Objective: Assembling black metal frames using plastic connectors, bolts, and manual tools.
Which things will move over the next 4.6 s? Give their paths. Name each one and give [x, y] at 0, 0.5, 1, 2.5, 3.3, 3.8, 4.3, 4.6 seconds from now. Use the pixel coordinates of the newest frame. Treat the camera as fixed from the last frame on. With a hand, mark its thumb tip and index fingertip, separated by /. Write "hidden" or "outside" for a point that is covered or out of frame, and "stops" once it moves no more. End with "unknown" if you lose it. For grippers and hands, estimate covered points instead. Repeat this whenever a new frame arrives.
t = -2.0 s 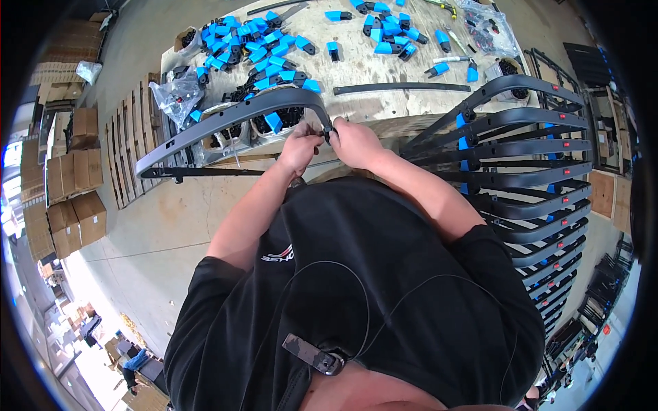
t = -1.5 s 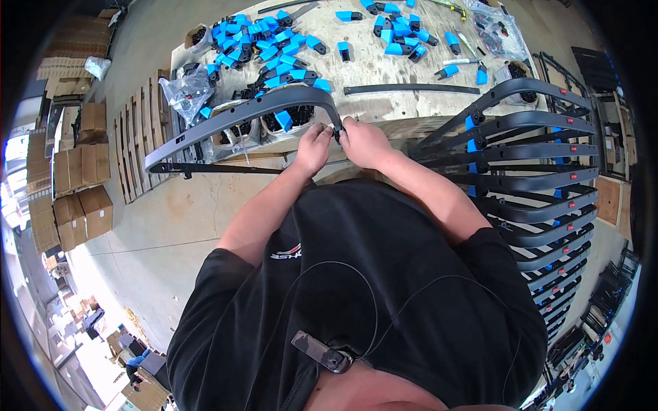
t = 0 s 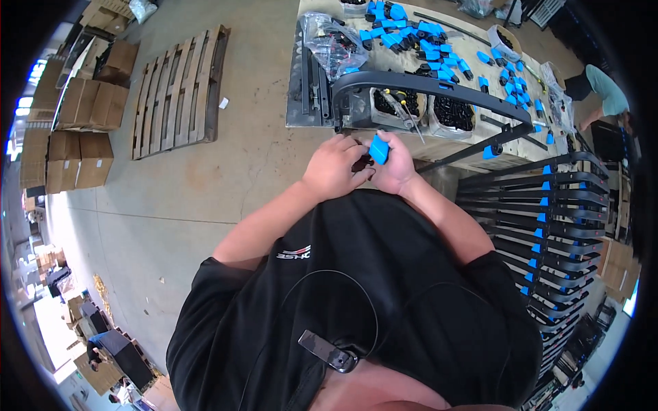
blue and black plastic connector: [376, 152] [359, 154] [340, 143] [339, 140] [342, 128] stops
small black bolt: hidden [325, 147] [329, 130] [329, 133] hidden hidden hidden hidden
left hand: [370, 170]/[366, 152] [329, 152]/[328, 150] [329, 127]/[329, 129] [328, 135]/[326, 134] [350, 157]/[350, 144] [348, 147]/[350, 142] stops
right hand: [384, 132]/[356, 141] [350, 150]/[349, 156] [331, 156]/[340, 146] [336, 145]/[336, 141] [372, 127]/[350, 138] [360, 144]/[353, 146] stops

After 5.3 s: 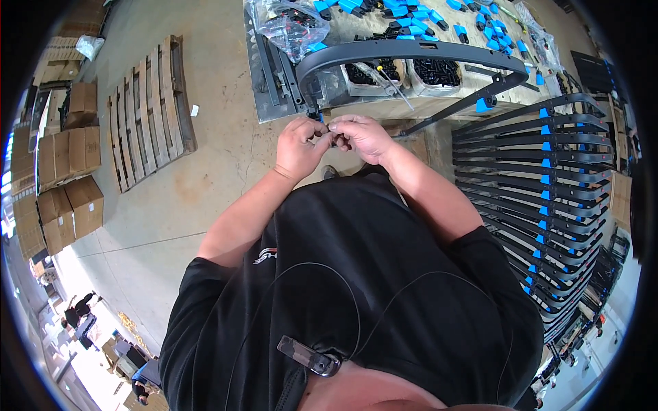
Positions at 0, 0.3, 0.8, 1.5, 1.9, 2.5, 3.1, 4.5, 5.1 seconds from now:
yellow and black T-handle hex key: [389, 80] [389, 80] [389, 80] [389, 80] [389, 80] [389, 80] [389, 80] hidden [338, 117]
silver ratchet wrench: [374, 76] [374, 76] [374, 76] [374, 76] [374, 76] [374, 76] [374, 76] hidden [382, 106]
small black nut: [330, 130] [328, 130] [324, 112] [322, 110] [320, 111] hidden hidden hidden hidden
left hand: [330, 137]/[323, 135] [329, 137]/[320, 136] [310, 118]/[303, 123] [310, 117]/[304, 124] [311, 117]/[305, 124] [311, 118]/[304, 124] [310, 117]/[304, 123] [311, 116]/[305, 123] [336, 127]/[335, 119]
right hand: [335, 125]/[330, 130] [332, 126]/[329, 131] [323, 114]/[320, 111] [323, 114]/[322, 113] [321, 113]/[324, 119] [324, 96]/[325, 116] [325, 100]/[323, 119] [382, 77]/[381, 70] [370, 123]/[374, 123]

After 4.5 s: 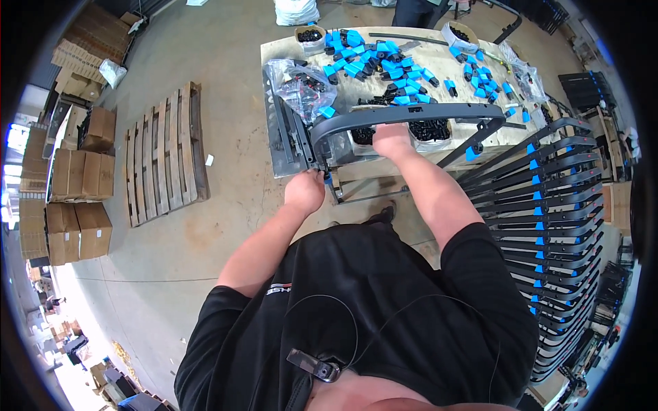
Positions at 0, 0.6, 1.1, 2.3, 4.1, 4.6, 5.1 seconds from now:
yellow and black T-handle hex key: hidden [344, 175] [292, 192] [304, 182] [320, 171] [317, 171] [311, 174]
silver ratchet wrench: hidden [380, 164] [402, 181] [364, 186] [355, 194] [350, 201] [345, 208]
left hand: [321, 174]/[315, 180] [342, 183]/[341, 176] [289, 180]/[288, 179] [310, 172]/[306, 170] [317, 169]/[310, 172] stops
right hand: [381, 138]/[380, 131] [371, 179]/[374, 179] [399, 191]/[402, 192] [360, 190]/[355, 190] [340, 183]/[341, 185] [338, 192]/[339, 192] [336, 193]/[336, 193]

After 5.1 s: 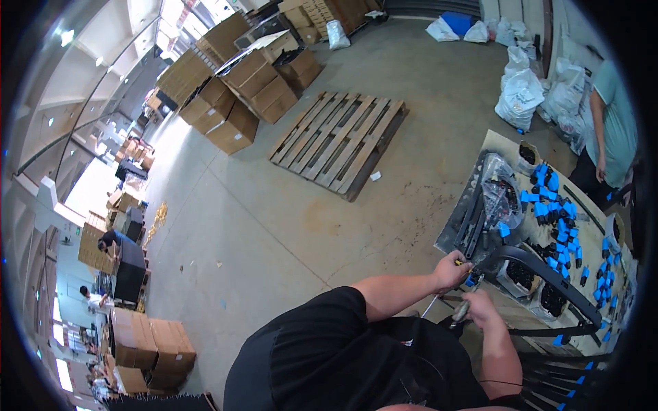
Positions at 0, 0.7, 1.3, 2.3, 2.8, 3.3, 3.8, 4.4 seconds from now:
yellow and black T-handle hex key: [458, 265] [454, 263] [453, 265] [453, 265] [437, 259] [530, 318] hidden hidden
silver ratchet wrench: [461, 311] [461, 294] [466, 295] [464, 294] [504, 323] [528, 299] [521, 329] [521, 327]
left hand: [472, 265]/[464, 265] [469, 264]/[463, 265] [467, 265]/[461, 265] [458, 278]/[452, 275] [446, 267]/[441, 267] [517, 321]/[518, 311] [535, 321]/[532, 322] [526, 335]/[523, 333]
right hand: [465, 295]/[463, 295] [460, 294]/[463, 292] [456, 299]/[457, 299] [452, 298]/[462, 296] [495, 327]/[499, 323] [530, 311]/[521, 304] unknown

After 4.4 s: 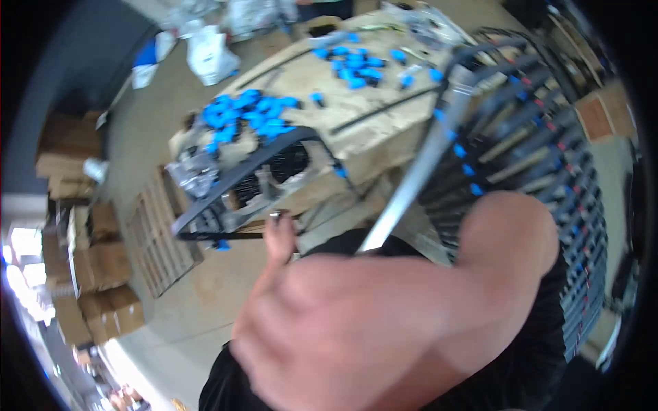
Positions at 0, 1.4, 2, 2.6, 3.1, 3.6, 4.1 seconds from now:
yellow and black T-handle hex key: [406, 190] [375, 157] [360, 152] stops
silver ratchet wrench: [276, 219] [297, 212] [339, 201] [343, 193] [345, 197] [328, 168] [351, 192]
left hand: [291, 214]/[292, 214] [302, 194]/[303, 193] [346, 177]/[343, 174] [346, 172]/[347, 173] [348, 176]/[348, 176] [342, 167]/[350, 177] [355, 182]/[355, 187]
right hand: [346, 371]/[337, 362] [370, 159]/[373, 159] [363, 144]/[362, 155] stops

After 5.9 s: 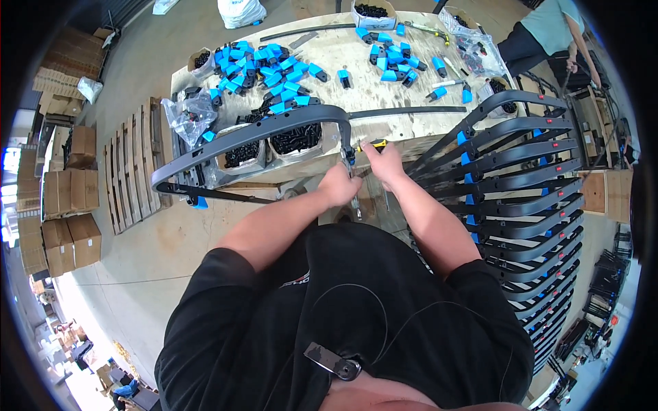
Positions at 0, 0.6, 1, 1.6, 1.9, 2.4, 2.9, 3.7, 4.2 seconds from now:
black U-shaped metal frame: [245, 134] [245, 134] [245, 134] [245, 134] [245, 134] [245, 134] [253, 135] [251, 146] [243, 147]
yellow and black T-handle hex key: [377, 148] [374, 150] [376, 149] [387, 143] [379, 176] [258, 151] [253, 145] stops
silver ratchet wrench: [353, 190] [351, 186] [346, 183] [273, 164] [239, 162] stops
left hand: [358, 180]/[351, 183] [356, 181]/[340, 174] [355, 180]/[340, 172] [285, 167]/[283, 168] [250, 167]/[239, 160] [242, 234]/[243, 230] [210, 197]/[203, 194] [209, 208]/[206, 216] [202, 199]/[195, 213]
right hand: [364, 145]/[376, 152] [360, 161]/[366, 161] [366, 172]/[371, 171] [369, 141]/[391, 133] [364, 183]/[374, 169] [255, 167]/[260, 147] [352, 165]/[374, 162] [344, 159]/[352, 167] [351, 151]/[355, 164]

